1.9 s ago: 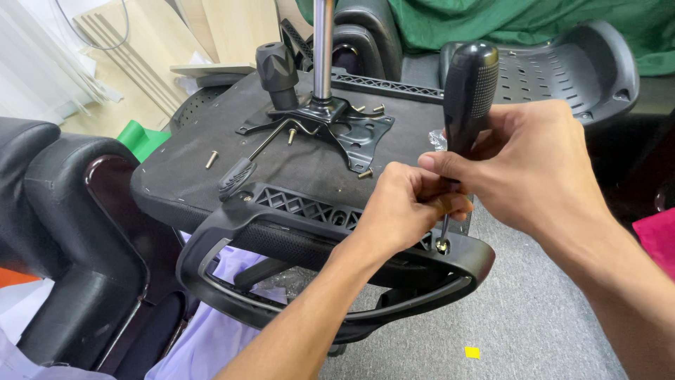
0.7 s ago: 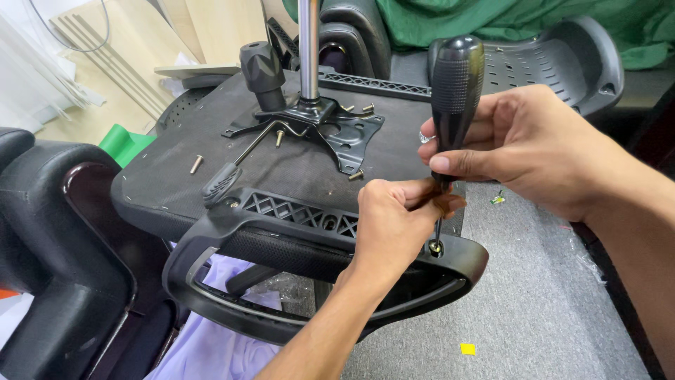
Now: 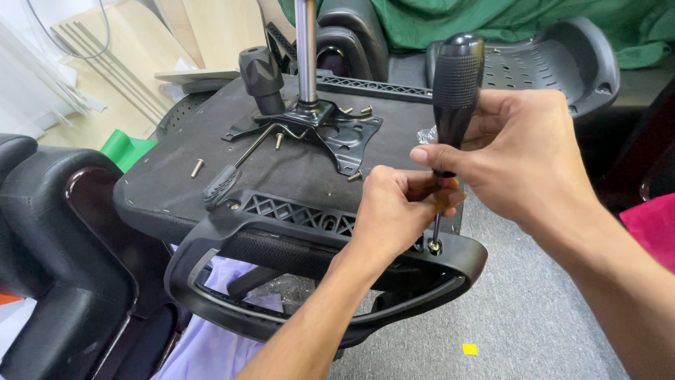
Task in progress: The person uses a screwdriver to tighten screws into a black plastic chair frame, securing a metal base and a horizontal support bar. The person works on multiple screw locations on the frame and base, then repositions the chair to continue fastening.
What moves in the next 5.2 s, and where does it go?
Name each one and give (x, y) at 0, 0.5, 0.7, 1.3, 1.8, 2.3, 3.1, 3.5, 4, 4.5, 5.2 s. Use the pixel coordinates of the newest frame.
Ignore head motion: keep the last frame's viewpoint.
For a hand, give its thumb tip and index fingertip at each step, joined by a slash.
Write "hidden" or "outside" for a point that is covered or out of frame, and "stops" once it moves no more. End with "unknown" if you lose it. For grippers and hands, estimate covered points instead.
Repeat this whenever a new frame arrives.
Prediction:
black-handled screwdriver: (451, 127) (442, 131) (443, 129) (439, 132) (446, 128) (453, 129) (453, 127) (454, 129) (436, 128) (452, 132) (450, 125)
right hand: (419, 152)/(431, 138) (437, 159)/(413, 129) (422, 149)/(411, 124) (430, 162)/(406, 137) (421, 161)/(431, 145) (446, 158)/(427, 140) (423, 150)/(428, 137) (444, 155)/(425, 142) (428, 149)/(440, 143) (446, 161)/(433, 146) (413, 152)/(436, 144)

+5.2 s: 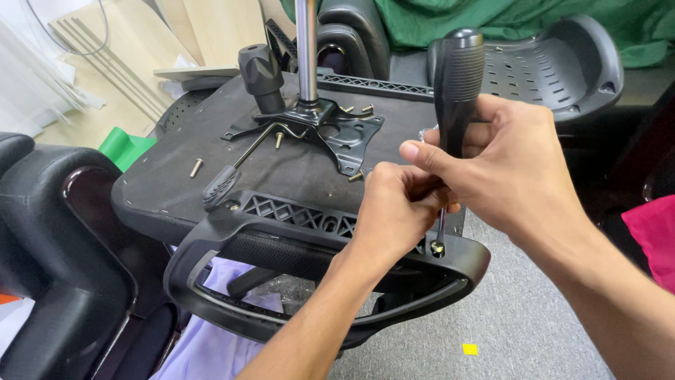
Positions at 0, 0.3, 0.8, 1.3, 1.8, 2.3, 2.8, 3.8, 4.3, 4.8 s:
black-handled screwdriver: (452, 125) (450, 129) (456, 125) (435, 132) (437, 131) (465, 133) (475, 122) (459, 133) (442, 145) (452, 136)
left hand: (446, 192)/(455, 199) (449, 196)/(457, 195) (456, 193)/(455, 194) (453, 192)/(454, 195) (450, 194)/(445, 199) (455, 200)/(465, 201) (456, 191)/(456, 202) (459, 189)/(456, 208) (441, 212)/(450, 201) (453, 193)/(452, 188)
right hand: (415, 151)/(438, 143) (430, 158)/(425, 137) (445, 148)/(432, 132) (432, 161)/(428, 155) (426, 163)/(419, 149) (434, 165)/(427, 158) (439, 150)/(447, 129) (427, 155)/(432, 146) (424, 184)/(403, 163) (434, 145)/(434, 132)

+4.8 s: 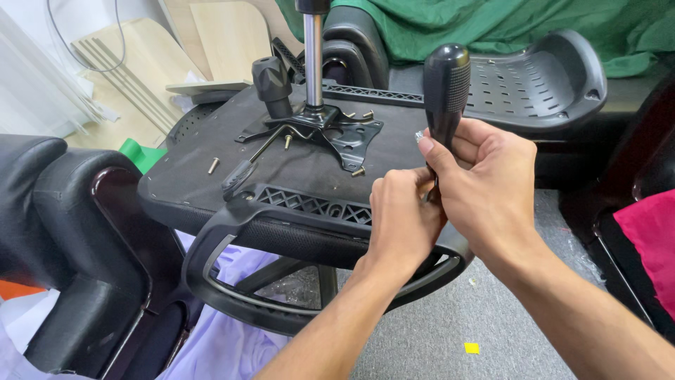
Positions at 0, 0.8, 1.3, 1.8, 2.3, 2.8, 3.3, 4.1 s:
black-handled screwdriver: (441, 133) (453, 123) (441, 131) (452, 128) (442, 131) (430, 133) (426, 135) (447, 134)
left hand: (444, 185)/(443, 181) (444, 185)/(446, 188) (444, 193)/(447, 196) (447, 198)/(452, 195) (448, 192)/(453, 193) (444, 192)/(450, 194) (436, 197)/(433, 207) (453, 193)/(461, 192)
right hand: (424, 140)/(424, 129) (424, 135)/(438, 135) (425, 147)/(410, 138) (417, 138)/(424, 131) (418, 149)/(407, 144) (414, 147)/(424, 139) (416, 156)/(416, 132) (432, 156)/(423, 144)

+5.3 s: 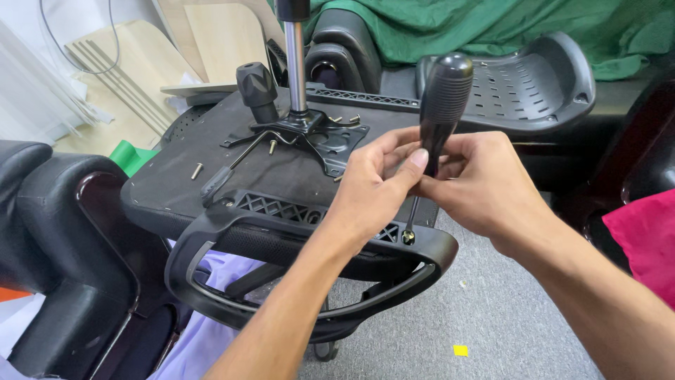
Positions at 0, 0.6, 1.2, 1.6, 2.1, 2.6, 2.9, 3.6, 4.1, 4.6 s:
black-handled screwdriver: (433, 137) (447, 144) (414, 143) (419, 138) (417, 140) (419, 138) (420, 139) (413, 140) (422, 136) (417, 144)
left hand: (425, 155)/(431, 133) (420, 207)/(433, 192) (414, 200)/(424, 188) (419, 197)/(428, 193) (427, 196)/(433, 195) (418, 202)/(426, 205) (423, 208)/(428, 210) (424, 208)/(427, 209) (424, 202)/(429, 198) (416, 210)/(422, 213)
right hand: (407, 182)/(417, 173) (405, 165)/(432, 147) (406, 172)/(396, 151) (399, 162)/(402, 157) (408, 164)/(394, 145) (398, 167)/(401, 153) (409, 169)/(397, 145) (402, 174)/(387, 155) (397, 165)/(407, 156) (403, 174)/(381, 160)

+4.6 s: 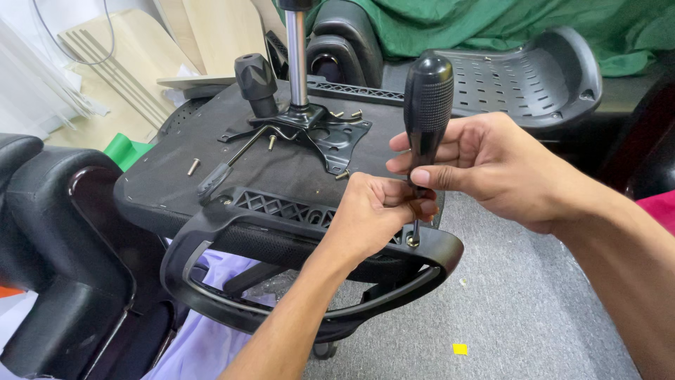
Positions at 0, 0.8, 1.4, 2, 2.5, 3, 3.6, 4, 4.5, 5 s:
black-handled screwdriver: (425, 139) (436, 133) (442, 126) (442, 124) (444, 120) (438, 125) (437, 128) (437, 132) (432, 132) (427, 136)
brass screw: (412, 241) (413, 240) (416, 239) hidden hidden (415, 239) hidden hidden hidden (427, 248)
left hand: (422, 209)/(429, 212) (429, 202)/(435, 195) (413, 233)/(411, 210) (424, 235)/(407, 227) (415, 240)/(404, 226) (425, 228)/(421, 223) (425, 246)/(422, 228) (432, 247)/(429, 230) (436, 241)/(430, 228) (439, 230)/(435, 220)
right hand: (412, 172)/(388, 156) (427, 159)/(411, 140) (422, 143)/(418, 123) (420, 141)/(420, 123) (421, 139)/(423, 119) (415, 147)/(416, 129) (413, 148)/(415, 131) (413, 156)/(418, 138) (409, 157)/(414, 137) (405, 161)/(408, 142)

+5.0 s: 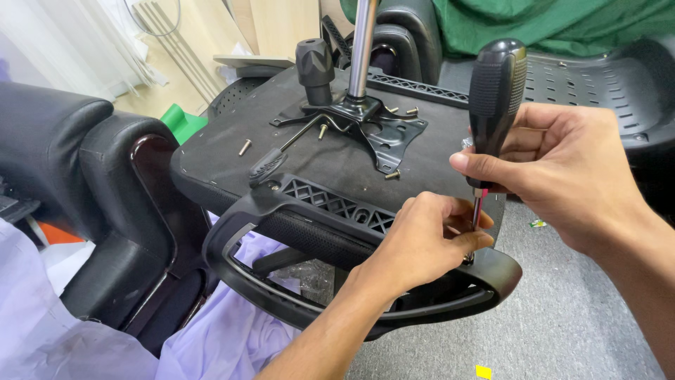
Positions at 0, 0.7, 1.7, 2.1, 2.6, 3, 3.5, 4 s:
black-handled screwdriver: (487, 140) (488, 145) (503, 143) (512, 137) (516, 134) (518, 134) (520, 139) (503, 140)
left hand: (485, 243)/(481, 230) (484, 240)/(485, 227) (489, 242)/(485, 232) (481, 223)/(490, 211) (491, 218)/(497, 212) (478, 242)/(492, 223) (480, 236)/(489, 223) (487, 227)/(493, 222)
right hand: (462, 165)/(467, 146) (463, 169)/(466, 150) (470, 169)/(479, 153) (475, 154)/(486, 149) (484, 156)/(498, 148) (483, 156)/(505, 156) (480, 169)/(512, 160) (478, 163)/(467, 139)

